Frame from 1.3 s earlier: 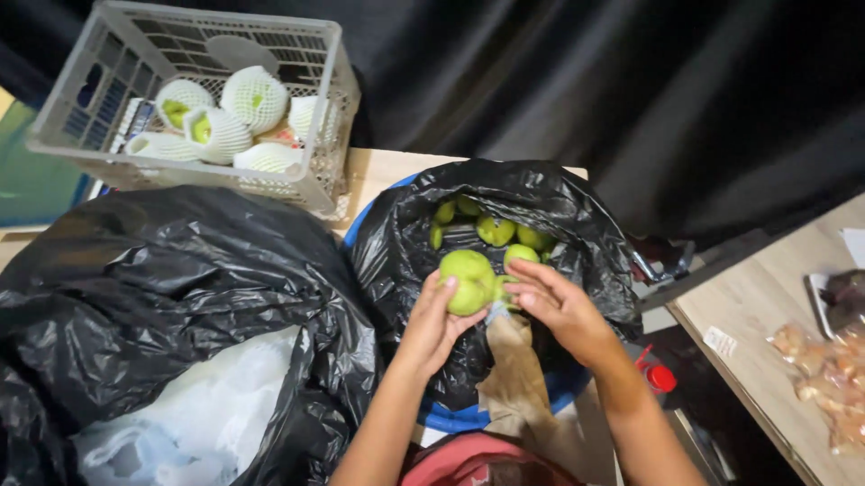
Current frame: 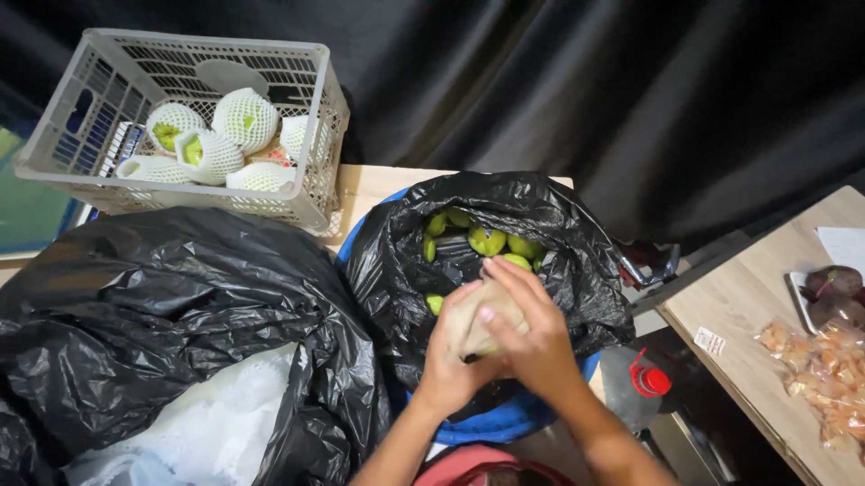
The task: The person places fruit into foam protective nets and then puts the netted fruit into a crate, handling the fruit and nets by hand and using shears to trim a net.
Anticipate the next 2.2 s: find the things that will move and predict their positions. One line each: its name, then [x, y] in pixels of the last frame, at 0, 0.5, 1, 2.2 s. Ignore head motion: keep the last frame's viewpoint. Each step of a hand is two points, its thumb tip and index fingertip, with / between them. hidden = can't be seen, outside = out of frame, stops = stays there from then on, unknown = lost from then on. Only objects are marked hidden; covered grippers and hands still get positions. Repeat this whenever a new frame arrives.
green guava: hidden [508, 347] [481, 312] [496, 335]
beige cloth: [487, 319] [487, 282] [540, 320] [528, 309]
left hand: [513, 358]/[483, 291] [517, 385]/[503, 307] [498, 345]/[466, 273] [538, 375]/[473, 294]
right hand: [491, 307]/[487, 267] [507, 271]/[497, 270] [538, 281]/[519, 251] [522, 287]/[492, 275]

